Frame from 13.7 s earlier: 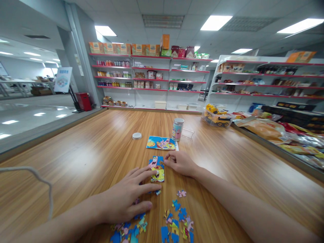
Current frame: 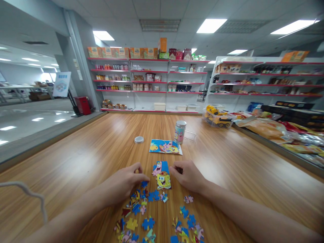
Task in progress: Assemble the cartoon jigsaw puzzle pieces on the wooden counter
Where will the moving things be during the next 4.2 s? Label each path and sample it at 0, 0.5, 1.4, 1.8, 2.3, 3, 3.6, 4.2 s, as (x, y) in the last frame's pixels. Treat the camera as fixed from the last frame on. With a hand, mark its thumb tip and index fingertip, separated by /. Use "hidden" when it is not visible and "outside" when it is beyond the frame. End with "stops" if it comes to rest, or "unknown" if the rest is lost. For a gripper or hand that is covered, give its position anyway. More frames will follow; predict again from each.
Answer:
pink jigsaw piece: (188, 199) (188, 199) (188, 199) (188, 199) (188, 199) (173, 174) (172, 172) (173, 171)
left hand: (141, 181)/(151, 183) (145, 184)/(150, 185) (143, 182)/(143, 183) (142, 181)/(143, 184) (146, 184)/(143, 192) (154, 206)/(163, 184) (152, 216)/(163, 187) unknown
right hand: (171, 168)/(180, 177) (170, 169)/(179, 177) (178, 158)/(177, 177) (181, 167)/(180, 178) (187, 194)/(186, 188) (174, 178)/(170, 173) (173, 174)/(171, 171) (170, 171)/(172, 170)

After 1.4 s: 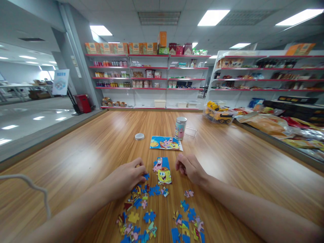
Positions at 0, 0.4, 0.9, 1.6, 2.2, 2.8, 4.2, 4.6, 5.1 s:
pink jigsaw piece: (189, 194) (189, 194) (189, 194) (173, 170) (173, 168) (174, 167) (163, 174) (163, 171) (162, 171)
left hand: (144, 178)/(145, 178) (143, 176)/(144, 179) (147, 180)/(144, 187) (155, 200)/(164, 179) (153, 210)/(164, 182) unknown
right hand: (178, 154)/(178, 172) (182, 163)/(181, 173) (188, 189)/(187, 183) (175, 173)/(170, 168) (174, 170)/(172, 167) (171, 167)/(173, 165) (166, 175)/(162, 173) (171, 171)/(165, 170) (170, 172)/(165, 170)

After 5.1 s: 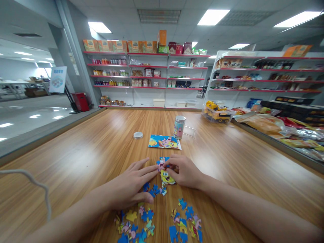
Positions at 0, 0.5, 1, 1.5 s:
left hand: (156, 204)/(162, 171) (153, 199)/(160, 171) stops

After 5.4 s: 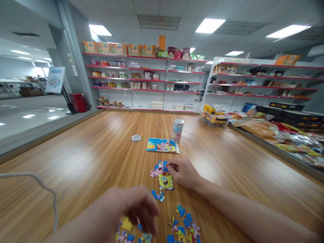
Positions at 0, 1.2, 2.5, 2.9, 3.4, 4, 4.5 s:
left hand: (140, 207)/(140, 205) (151, 188)/(148, 198) (138, 204)/(143, 208) (141, 200)/(154, 202) (143, 212)/(172, 200) (149, 198)/(164, 195) (143, 205)/(165, 202)
right hand: (169, 167)/(168, 173) (168, 167)/(167, 173) (168, 167)/(166, 173) (168, 172)/(163, 174) (167, 176)/(161, 176) (168, 173)/(161, 174) (168, 173)/(161, 173)

